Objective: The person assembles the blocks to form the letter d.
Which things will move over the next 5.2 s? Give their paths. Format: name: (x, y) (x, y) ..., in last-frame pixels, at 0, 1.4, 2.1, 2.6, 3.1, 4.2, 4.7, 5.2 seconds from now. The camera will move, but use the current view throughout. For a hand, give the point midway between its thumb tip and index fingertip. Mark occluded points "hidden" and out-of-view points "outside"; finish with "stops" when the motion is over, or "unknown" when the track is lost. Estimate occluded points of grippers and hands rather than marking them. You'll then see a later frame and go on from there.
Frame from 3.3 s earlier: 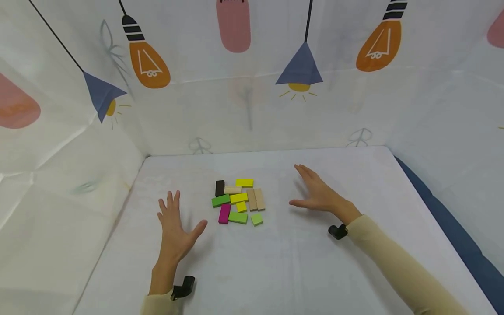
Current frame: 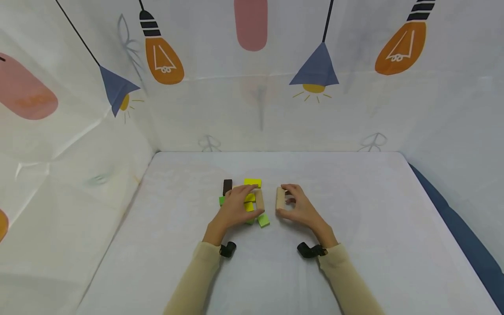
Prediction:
long natural wooden block: (280, 199) (283, 198) (290, 209) (290, 223) stops
long natural wooden block: (260, 200) (261, 198) (261, 205) (264, 206) (269, 205) (282, 193) stops
left hand: (261, 201) (263, 199) (263, 208) (266, 210) (271, 207) (285, 195) stops
right hand: (279, 200) (282, 199) (289, 212) (290, 225) (289, 226) (294, 228) stops

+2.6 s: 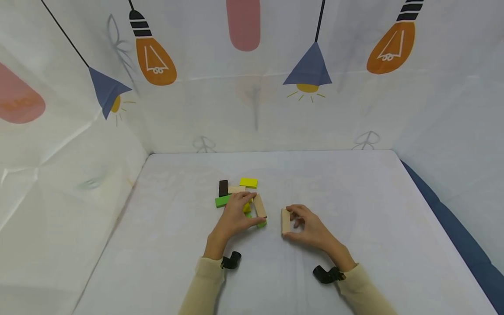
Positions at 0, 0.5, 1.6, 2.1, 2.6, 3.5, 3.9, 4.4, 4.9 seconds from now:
long natural wooden block: (260, 207) (265, 205) (277, 193) (279, 192) (279, 193) (281, 196) stops
left hand: (262, 210) (267, 207) (280, 195) (282, 193) (281, 192) (281, 193) (282, 195) stops

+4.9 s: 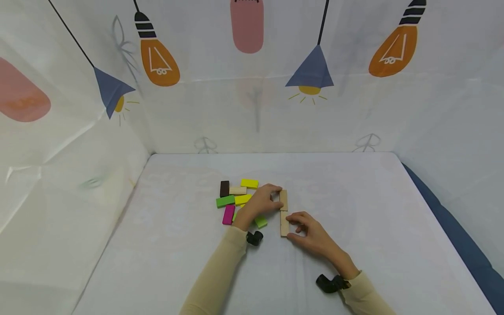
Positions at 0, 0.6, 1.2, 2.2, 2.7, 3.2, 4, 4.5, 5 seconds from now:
left hand: (284, 199) (285, 199) (285, 199) (260, 195) (244, 191) (247, 187) (256, 182) stops
right hand: (288, 231) (289, 231) (289, 229) (286, 217) stops

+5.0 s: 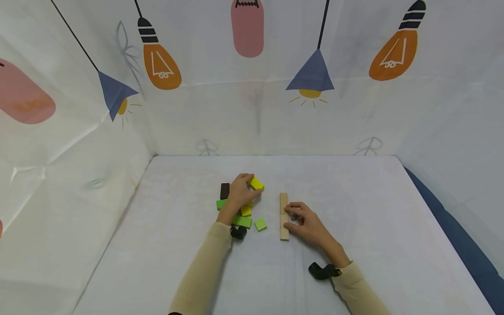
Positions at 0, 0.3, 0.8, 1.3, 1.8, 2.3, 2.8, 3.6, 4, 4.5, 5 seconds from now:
yellow rectangular block: (257, 184) (258, 182) (261, 177) (272, 177) (277, 180) (282, 182) (285, 185) stops
left hand: (258, 184) (260, 182) (262, 178) (274, 178) (280, 181) (283, 184) (287, 186) (284, 185) (285, 186) (278, 189) (256, 193)

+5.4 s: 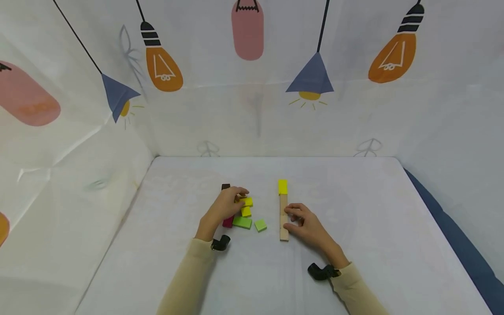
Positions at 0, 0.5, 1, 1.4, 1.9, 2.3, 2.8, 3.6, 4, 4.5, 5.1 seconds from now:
green rectangular block: (226, 204) (226, 204) (225, 204) (222, 202) (225, 189) (236, 183) (253, 178) (265, 177) (267, 181) stops
left hand: (247, 200) (235, 202) (221, 208) (219, 206) (221, 193) (233, 188) (251, 181) (264, 181) (267, 184) (271, 183) (271, 183)

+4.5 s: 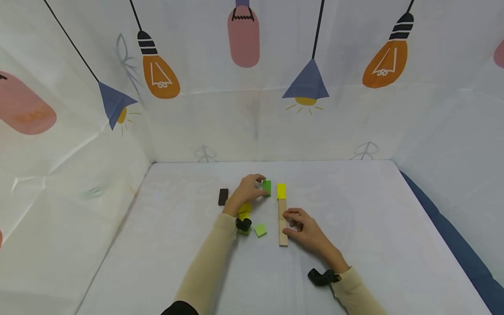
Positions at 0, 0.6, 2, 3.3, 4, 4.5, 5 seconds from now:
green rectangular block: (267, 188) (267, 186) (275, 178) (282, 177) stops
left hand: (269, 187) (269, 187) (274, 177) (281, 178) (283, 177) (280, 178) (279, 181)

